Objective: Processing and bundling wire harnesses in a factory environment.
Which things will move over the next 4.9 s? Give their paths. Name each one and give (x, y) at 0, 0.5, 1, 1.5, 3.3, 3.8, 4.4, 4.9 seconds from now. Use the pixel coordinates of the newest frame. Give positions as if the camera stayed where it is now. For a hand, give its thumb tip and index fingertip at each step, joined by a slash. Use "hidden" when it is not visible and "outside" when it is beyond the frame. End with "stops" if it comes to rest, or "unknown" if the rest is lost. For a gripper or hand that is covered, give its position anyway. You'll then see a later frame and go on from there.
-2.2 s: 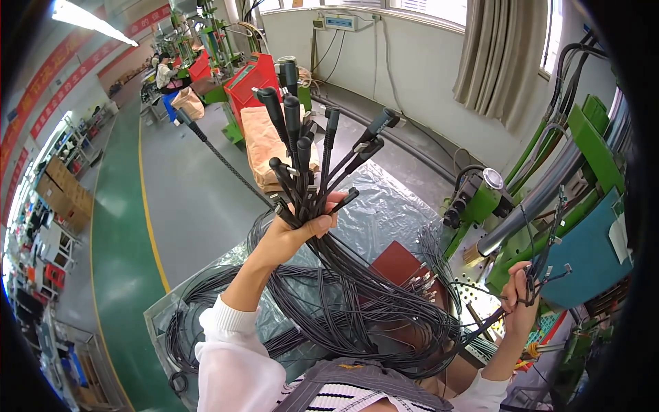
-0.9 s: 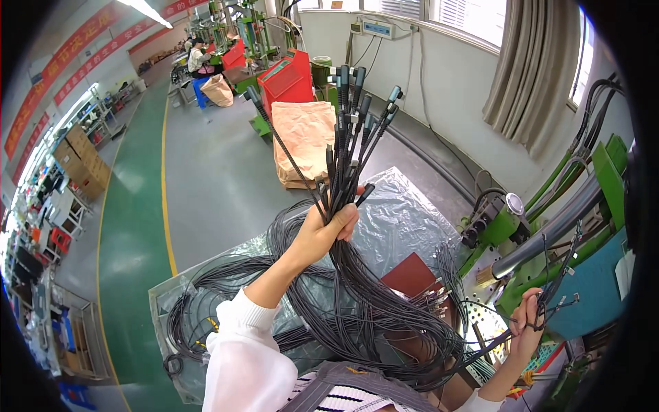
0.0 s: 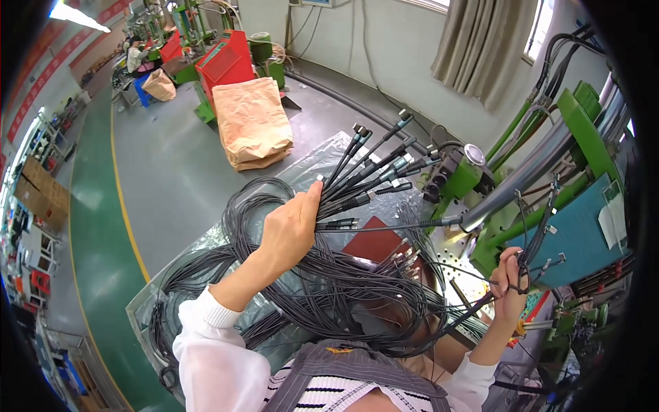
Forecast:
black cable bundle with molded plugs: (314, 242) (315, 249) (295, 248) (294, 241) (367, 301) (367, 301) (390, 278) (366, 188)
thin cable bundle with bare connectors: (492, 296) (491, 296) (489, 294) (490, 296) (452, 233) (526, 352) (523, 358) (533, 346)
left hand: (306, 212)/(318, 181) (314, 227)/(333, 192) (311, 217)/(327, 200) (301, 208)/(322, 193) (418, 266)/(425, 252) (369, 281)/(387, 258) (360, 261)/(367, 251) (317, 149)/(317, 143)
right hand: (514, 255)/(508, 254) (512, 256)/(504, 256) (509, 253)/(503, 254) (511, 256)/(505, 257) (574, 112)/(558, 113) (589, 334)/(592, 331) (586, 341)/(584, 339) unknown

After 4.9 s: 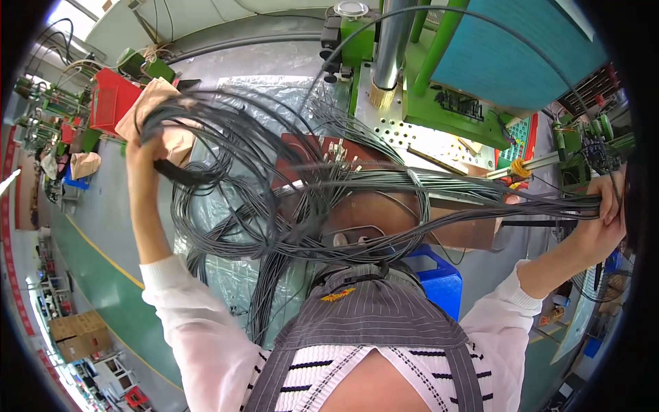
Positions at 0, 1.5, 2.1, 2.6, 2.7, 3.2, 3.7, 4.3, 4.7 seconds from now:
thin cable bundle with bare connectors: (546, 206) (449, 129) (317, 192) (324, 198) (321, 197) (317, 203) (313, 186) (356, 140) (330, 151)
left hand: (160, 134)/(157, 129) (432, 179)/(438, 145) (311, 213)/(333, 206) (316, 225)/(332, 217) (312, 226)/(332, 219) (304, 230)/(333, 228) (316, 205)/(336, 205) (359, 201)/(355, 174) (346, 195)/(364, 177)

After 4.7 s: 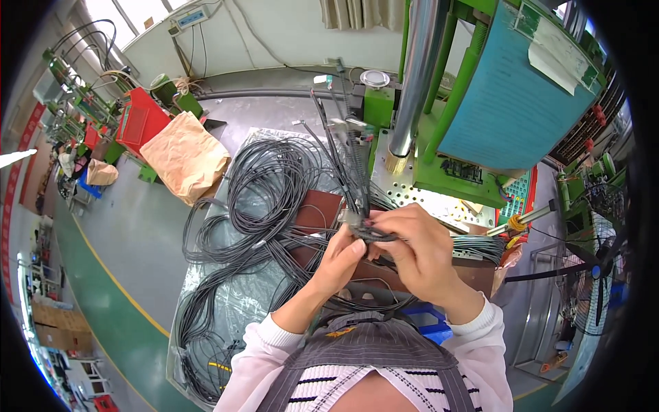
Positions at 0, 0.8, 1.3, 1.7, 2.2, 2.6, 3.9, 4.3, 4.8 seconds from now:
thin cable bundle with bare connectors: (355, 206) (345, 204) (327, 183) (339, 189) (355, 190) (295, 150) (194, 266) (212, 302) (195, 278)
single black cable: hidden (399, 191) (418, 178) (415, 168) (412, 159) (452, 250) hidden hidden hidden
left hand: (363, 242)/(378, 229) (360, 202)/(363, 186) (339, 182)/(352, 182) (361, 195)/(365, 198) (377, 196)/(380, 192) (251, 114)/(258, 111) (119, 238)/(125, 232) (146, 267)/(155, 261) (137, 253)/(143, 247)
right hand: (382, 239)/(382, 225) (407, 204)/(396, 204) (422, 190)/(409, 191) (422, 180)/(408, 183) (417, 173)/(407, 171) (460, 248)/(447, 243) (292, 266)/(281, 264) (268, 139)/(257, 133) (285, 126)/(274, 120)

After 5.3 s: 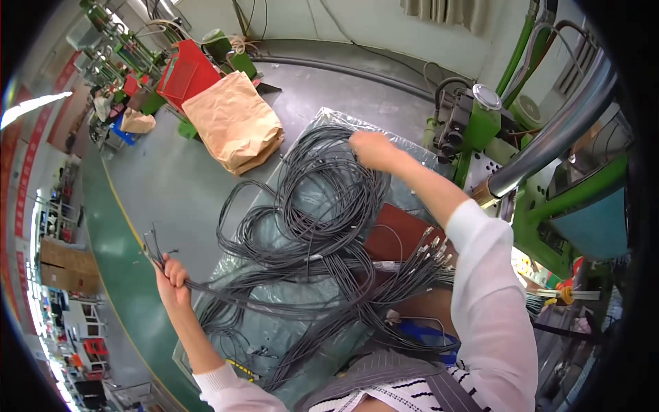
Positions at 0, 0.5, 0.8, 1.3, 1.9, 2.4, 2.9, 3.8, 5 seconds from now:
thin cable bundle with bare connectors: (227, 297) (277, 164) (314, 160) hidden hidden hidden hidden hidden hidden
thick black braided cable bundle: (462, 277) (462, 277) (462, 277) (462, 277) (462, 277) (462, 277) (462, 277) (503, 286) (535, 359)
tied gray cable bundle: (481, 309) (481, 309) (481, 309) (481, 309) (481, 309) (481, 309) (481, 309) (488, 326) (487, 355)
single black cable: hidden (520, 208) (548, 312) (497, 353) (500, 328) (523, 289) hidden hidden hidden
left hand: (153, 256)/(163, 252) (225, 159)/(231, 160) (292, 163)/(299, 160) (472, 326)/(489, 301) (481, 297)/(480, 288) (462, 235)/(456, 240) (471, 279)/(467, 279) (478, 269)/(476, 273) (524, 257)/(520, 248)
right hand: (364, 146)/(362, 143) (505, 217)/(494, 213) (578, 332)/(569, 331) (515, 346)/(504, 344) (533, 334)/(528, 329) (548, 301)/(543, 296) (530, 279)/(527, 272) (540, 297)/(537, 294) (552, 363)/(554, 359)

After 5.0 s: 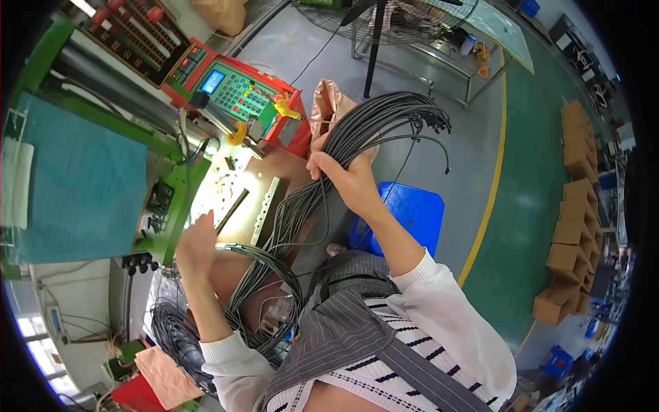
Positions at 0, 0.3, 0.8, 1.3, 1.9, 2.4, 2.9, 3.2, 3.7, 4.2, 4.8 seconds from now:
thick black braided cable bundle: (324, 175) (305, 168) (208, 138) (144, 218) (146, 286) (159, 269) (222, 182) (203, 255) (188, 275) (149, 213) (118, 365)
left hand: (197, 224)/(201, 213) (279, 133)/(288, 131) (231, 145)/(224, 130) (146, 252)/(157, 222) (166, 319)/(163, 282) (208, 311)/(193, 283) (276, 237)/(261, 221) (267, 241)/(250, 210) (224, 256)/(209, 221) (189, 280)/(165, 250) (216, 269)/(216, 268)
right hand: (320, 155)/(317, 149) (289, 194)/(288, 187) (366, 161)/(368, 135) (214, 191)/(194, 162) (132, 318)/(116, 268) (123, 333)/(92, 279) (205, 292)/(178, 254) (213, 277)/(176, 263) (197, 326)/(158, 262) (183, 227)/(174, 207) (50, 324)/(49, 287)

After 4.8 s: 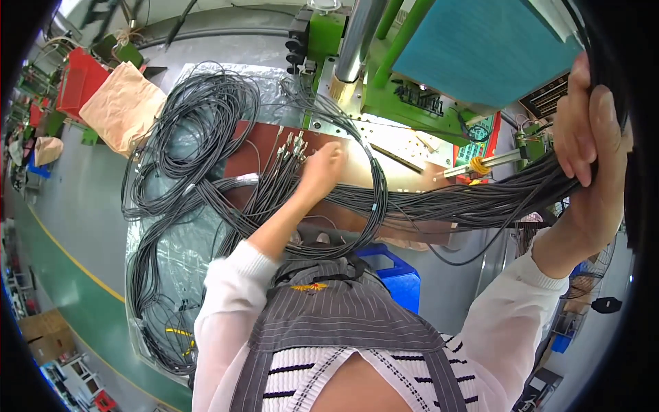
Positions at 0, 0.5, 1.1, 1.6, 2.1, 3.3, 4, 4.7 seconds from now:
thick black braided cable bundle: (535, 185) (517, 105) (332, 77) (213, 78) (286, 70) (280, 86) stops
tied gray cable bundle: (378, 191) (354, 196) (361, 186) (323, 172) (397, 152) (422, 267) (399, 228) (373, 144)
left hand: (344, 155)/(338, 151) (337, 149)/(343, 159) (378, 173)/(383, 152) (384, 127)/(375, 90) (326, 68)/(326, 49) (341, 163)/(346, 146) (302, 217)/(298, 214) (239, 118)/(231, 110)
right hand: (589, 94)/(559, 68) (479, 65)/(478, 57) (246, 1)/(261, 4) (265, 184)/(251, 62) (387, 23)/(384, 17) (549, 279)/(542, 277) (540, 242)/(539, 239) (429, 183)/(425, 180)

